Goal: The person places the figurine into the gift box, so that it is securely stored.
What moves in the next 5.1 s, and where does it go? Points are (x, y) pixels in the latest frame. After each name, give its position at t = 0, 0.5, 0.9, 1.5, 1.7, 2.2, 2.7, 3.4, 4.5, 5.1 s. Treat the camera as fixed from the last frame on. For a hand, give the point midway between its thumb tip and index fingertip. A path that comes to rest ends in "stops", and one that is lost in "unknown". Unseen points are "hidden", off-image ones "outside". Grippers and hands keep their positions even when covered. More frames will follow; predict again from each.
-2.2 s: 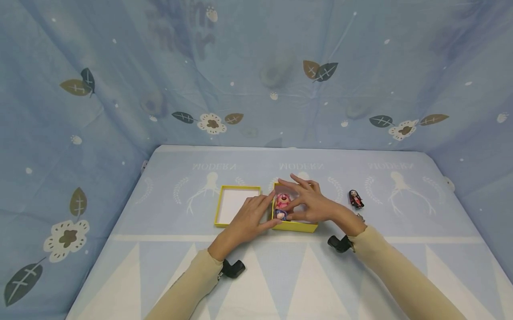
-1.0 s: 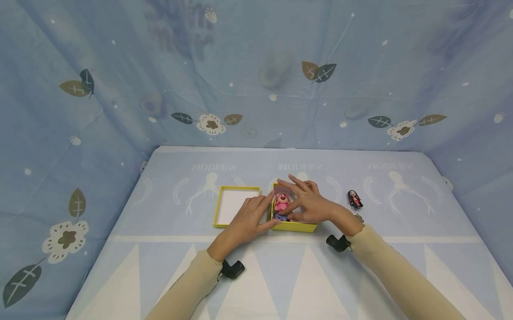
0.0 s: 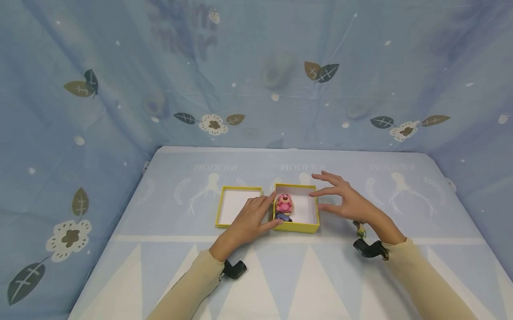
black-haired figurine in red and black: (357, 199) (357, 199) (357, 199) (357, 200) (357, 200) (357, 200) (357, 200) (358, 196) (335, 189) (321, 191)
right hand: (312, 203) (348, 198) (359, 198) (355, 203) (354, 203) (353, 199) (353, 202) (355, 197) (331, 191) (317, 193)

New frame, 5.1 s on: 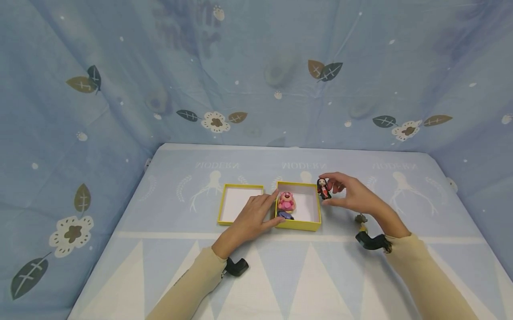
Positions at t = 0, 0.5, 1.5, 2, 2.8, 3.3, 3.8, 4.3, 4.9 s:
black-haired figurine in red and black: (324, 189) (314, 193) (307, 199) (303, 201) stops
right hand: (319, 191) (309, 195) (302, 201) (298, 204) stops

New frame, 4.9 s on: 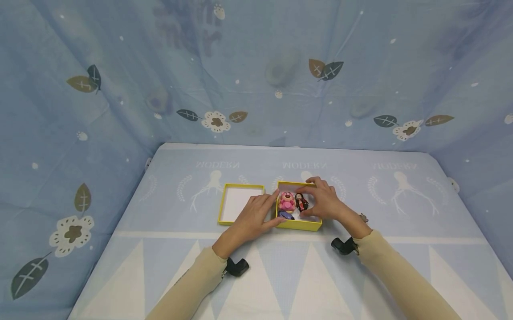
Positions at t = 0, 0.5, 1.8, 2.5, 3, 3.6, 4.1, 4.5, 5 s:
gray-haired figurine in yellow: (364, 219) (364, 219) (364, 219) (364, 219) (364, 219) (363, 225) (365, 222) (362, 220) (347, 212)
right hand: (296, 204) (296, 204) (310, 197) (349, 208) (362, 224) (361, 227) (362, 225) (358, 223) (342, 217)

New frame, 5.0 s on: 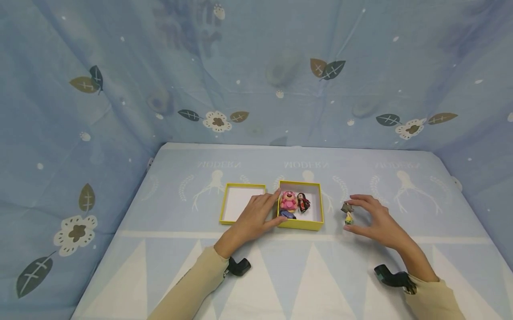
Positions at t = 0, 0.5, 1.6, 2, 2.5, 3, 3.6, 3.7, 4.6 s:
gray-haired figurine in yellow: (348, 212) (339, 209) (321, 202) (319, 202) (314, 204) stops
right hand: (344, 217) (335, 212) (317, 206) (314, 206) (308, 207) stops

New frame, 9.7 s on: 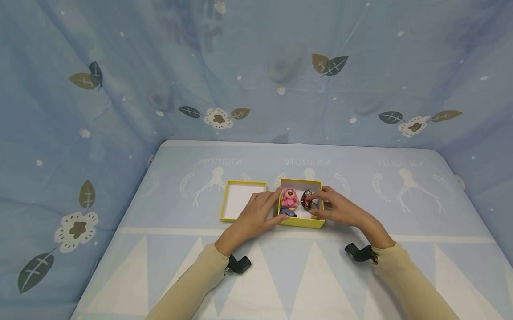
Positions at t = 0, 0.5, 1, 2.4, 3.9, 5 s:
yellow box lid with white inside: (244, 202) (244, 202) (244, 202) (244, 202) (243, 202) (245, 186)
left hand: (281, 203) (281, 203) (281, 203) (227, 196) (226, 204) (226, 188)
right hand: (306, 207) (307, 206) (306, 203) (257, 202) (250, 203) (259, 186)

